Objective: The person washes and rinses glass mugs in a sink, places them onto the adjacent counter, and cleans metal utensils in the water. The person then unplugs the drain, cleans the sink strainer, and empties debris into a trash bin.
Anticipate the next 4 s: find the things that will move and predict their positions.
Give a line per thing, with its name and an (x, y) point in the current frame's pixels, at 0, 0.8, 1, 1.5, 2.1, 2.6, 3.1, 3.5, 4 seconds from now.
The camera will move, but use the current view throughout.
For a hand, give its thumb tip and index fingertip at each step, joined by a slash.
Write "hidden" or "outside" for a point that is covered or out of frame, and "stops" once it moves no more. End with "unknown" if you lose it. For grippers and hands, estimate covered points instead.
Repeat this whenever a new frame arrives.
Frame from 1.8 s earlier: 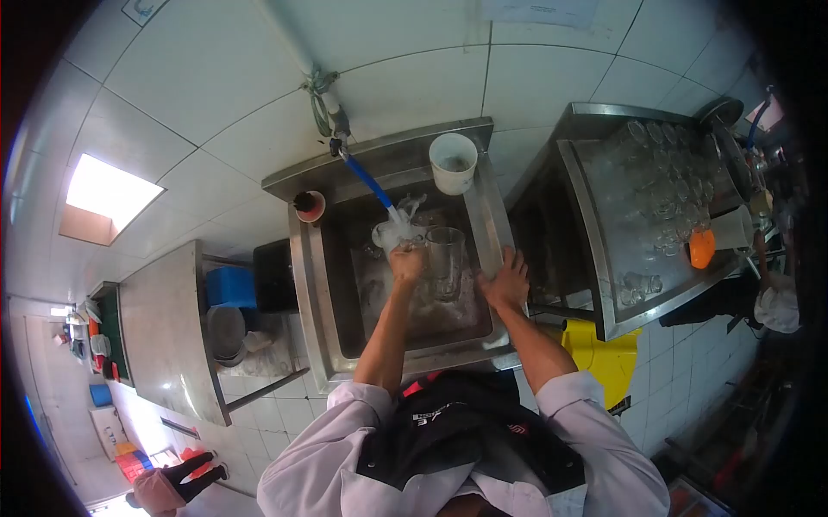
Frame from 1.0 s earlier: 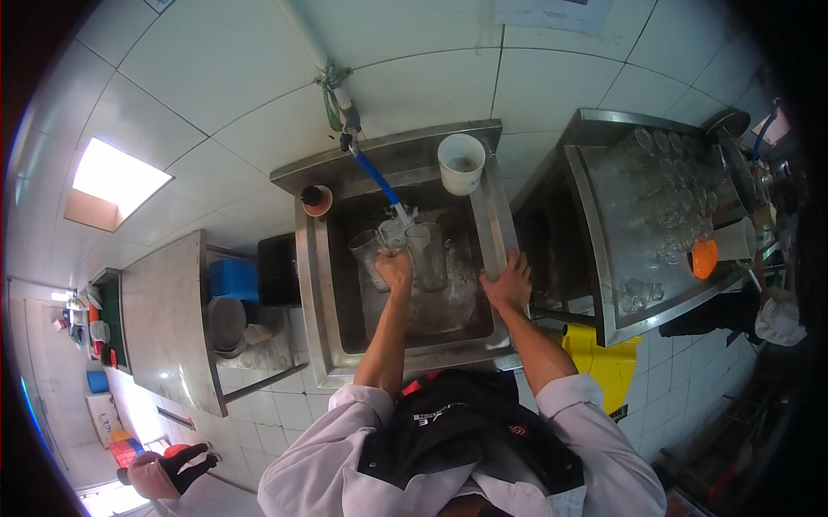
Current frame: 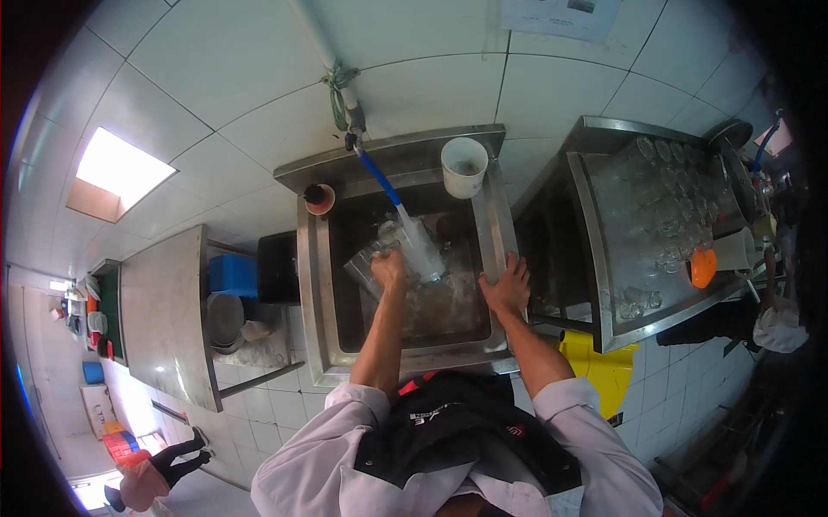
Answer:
bunch of glass mugs: (395, 255) (414, 271) (417, 271) (400, 277) (525, 260) (638, 242) (636, 227) (641, 217) (638, 228)
left hand: (393, 250)/(391, 256) (384, 253)/(387, 256) (383, 254)/(386, 259) (372, 264)/(380, 265) (513, 234)/(521, 243) (619, 220)/(620, 228) (616, 221)/(617, 220) (622, 207)/(634, 214) (614, 236)/(607, 243)
right hand: (486, 277)/(513, 254) (487, 278)/(514, 255) (487, 279)/(515, 255) (487, 284)/(516, 260) (577, 296)/(564, 279) (647, 262)/(670, 264) (650, 240)/(672, 240) (648, 225)/(670, 224) (649, 239)/(672, 227)

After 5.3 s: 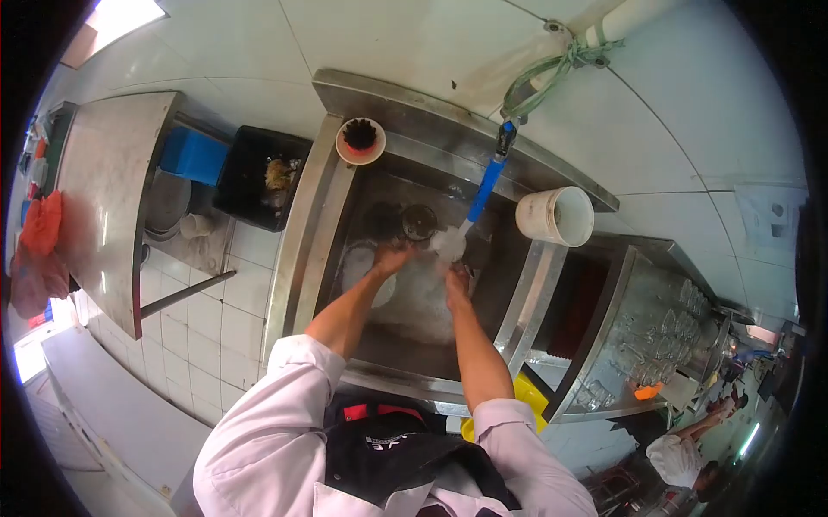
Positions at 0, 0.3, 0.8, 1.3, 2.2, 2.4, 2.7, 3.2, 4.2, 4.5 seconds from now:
bunch of glass mugs: (422, 234) (419, 245) (419, 267) (422, 269) (380, 276) (382, 276) (402, 291) (432, 285) (458, 291) (447, 286)
left hand: (420, 250)/(411, 246) (434, 277)/(423, 255) (427, 294)/(420, 275) (431, 302)/(420, 290) (401, 286)/(400, 281) (404, 286)/(404, 280) (415, 296)/(407, 282) (437, 299)/(426, 287) (470, 307)/(461, 302) (454, 300)/(447, 296)
right hand: (441, 266)/(446, 257) (434, 272)/(432, 266) (427, 290)/(422, 286) (418, 303)/(428, 292) (476, 360)/(475, 350) (488, 366)/(486, 356) (516, 366)/(521, 359) (502, 355)/(534, 345) (501, 347)/(546, 336) (501, 348)/(546, 336)

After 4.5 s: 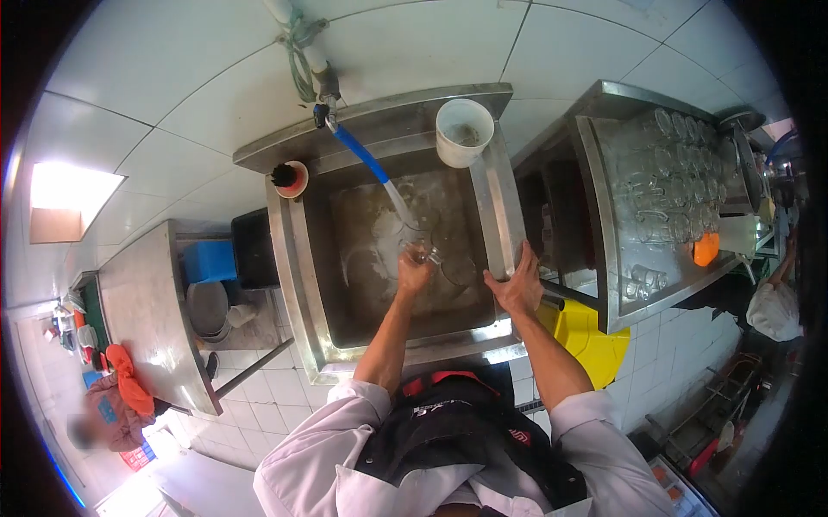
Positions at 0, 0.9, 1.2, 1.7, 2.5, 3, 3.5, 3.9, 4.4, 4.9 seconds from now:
bunch of glass mugs: (422, 248) (391, 248) (384, 251) (382, 253) (394, 277) (379, 281) (363, 271) (370, 261) (371, 271) (386, 309)
scrubbing pad: hidden hidden hidden hidden (447, 140) (455, 133) (462, 127) (467, 122) (413, 324) (406, 344)
left hand: (433, 256)/(425, 256) (395, 244)/(385, 249) (389, 243)/(382, 247) (388, 248)/(383, 255) (403, 285)/(394, 283) (396, 278)/(388, 270) (399, 276)/(397, 270) (389, 270)/(387, 263) (381, 274)/(380, 263) (408, 318)/(404, 312)
right hand: (490, 275)/(529, 242) (491, 275)/(530, 243) (492, 276)/(530, 243) (492, 275)/(530, 243) (308, 127)/(310, 106) (406, 124)/(414, 113) (454, 140)/(452, 132) (466, 113)/(454, 101) (420, 331)/(412, 309) (438, 347)/(415, 340)

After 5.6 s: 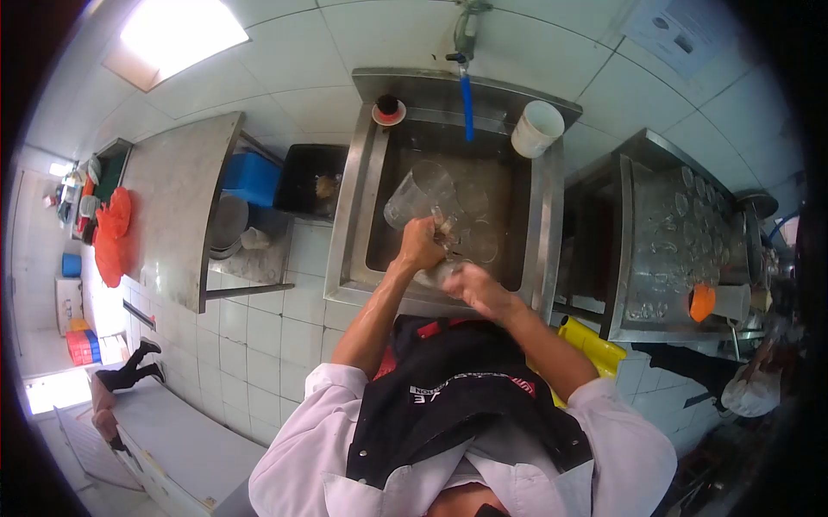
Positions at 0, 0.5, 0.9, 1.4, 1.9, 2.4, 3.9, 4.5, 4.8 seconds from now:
bunch of glass mugs: (440, 225) (462, 218) (438, 210) (466, 228) (461, 227) (457, 220) (464, 229) (455, 222) (456, 226)
scrubbing pad: (446, 273) (429, 267) (513, 235) (498, 242) (486, 248) (477, 252) hidden (490, 215) hidden
left hand: (446, 242)/(444, 235) (450, 236)/(454, 227) (438, 222)/(432, 217) (456, 250)/(460, 239) (455, 248)/(460, 237) (450, 238)/(456, 229) (452, 246)/(461, 238) (447, 241)/(455, 235) (444, 245)/(455, 239)
right hand: (450, 280)/(438, 274) (436, 279)/(428, 271) (498, 247)/(498, 228) (467, 276)/(454, 264) (460, 280)/(448, 272) (458, 261)/(450, 252) (452, 237)/(448, 239) (482, 202)/(472, 199) (476, 229)/(464, 214)

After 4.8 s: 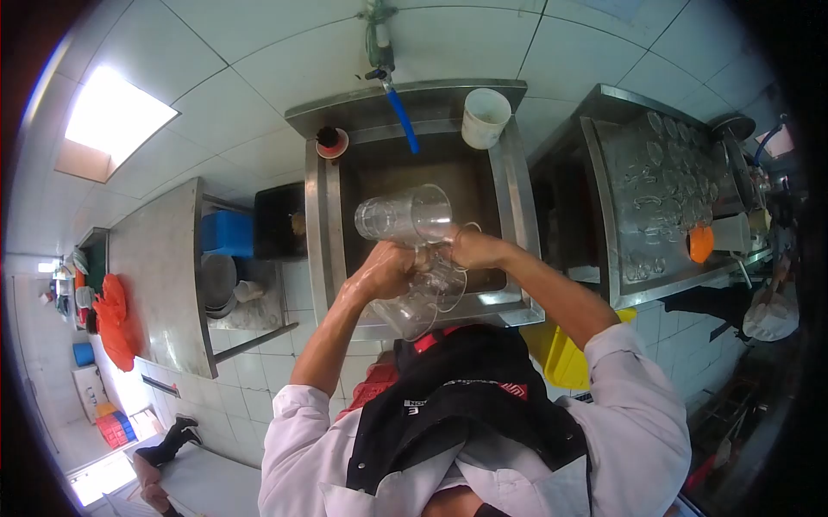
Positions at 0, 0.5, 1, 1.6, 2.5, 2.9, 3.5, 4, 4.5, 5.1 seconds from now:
bunch of glass mugs: (417, 252) (418, 248) (411, 231) (416, 221) (421, 254) (404, 237) (412, 245) (403, 239) (401, 247) (393, 220)
scrubbing pad: hidden hidden hidden (492, 105) (428, 235) (437, 185) (384, 218) (420, 214) (409, 211) (495, 97)
left hand: (410, 273)/(419, 265) (409, 276)/(412, 263) (409, 248)/(399, 247) (414, 238)/(406, 234) (426, 274)/(426, 268) (408, 260)/(408, 252) (415, 265)/(414, 259) (402, 259)/(402, 254) (392, 266)/(398, 260) (399, 239)/(399, 230)
right hand: (438, 249)/(422, 236) (472, 244)/(456, 250) (487, 116)/(481, 114) (491, 94)/(484, 88) (432, 227)/(425, 223) (431, 185)/(424, 175) (377, 222)/(366, 222) (412, 221)/(402, 202) (411, 222)/(404, 217) (490, 92)/(480, 80)

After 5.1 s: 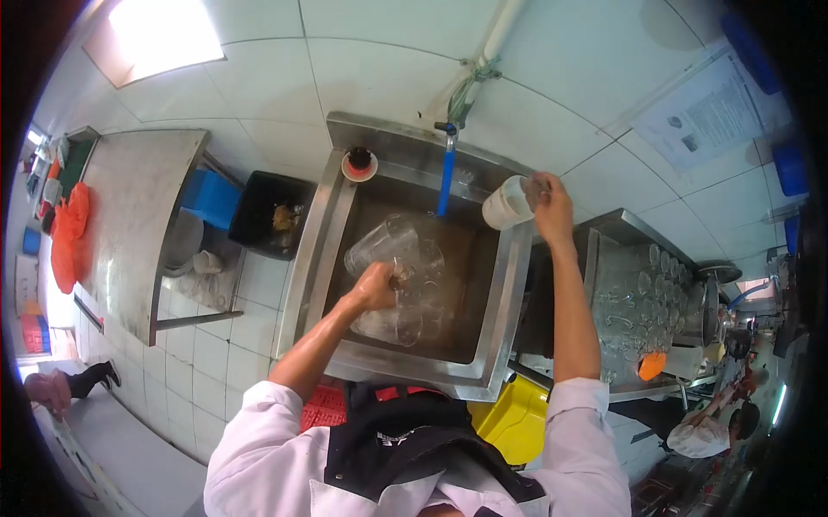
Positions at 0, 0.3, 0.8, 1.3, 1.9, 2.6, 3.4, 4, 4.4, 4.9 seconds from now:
bunch of glass mugs: (399, 274) (405, 277) (420, 280) (389, 286) (396, 292) (413, 296) (429, 303) (431, 303) (429, 303) (426, 297)
scrubbing pad: (534, 191) (529, 195) (521, 200) (513, 205) stops
left hand: (398, 295)/(400, 286) (415, 280)/(415, 276) (429, 277)/(423, 278) (408, 272)/(396, 278) (408, 287)/(400, 286) (425, 296)/(415, 291) (433, 320)/(428, 316) (434, 323)/(428, 319) (436, 316)/(432, 315) (438, 302)/(434, 304)
right hand: (540, 194)/(536, 177) (435, 137)/(439, 121) (436, 146)/(443, 146) (431, 254)/(428, 253) (460, 274)/(463, 263) (506, 307)/(519, 320) stops

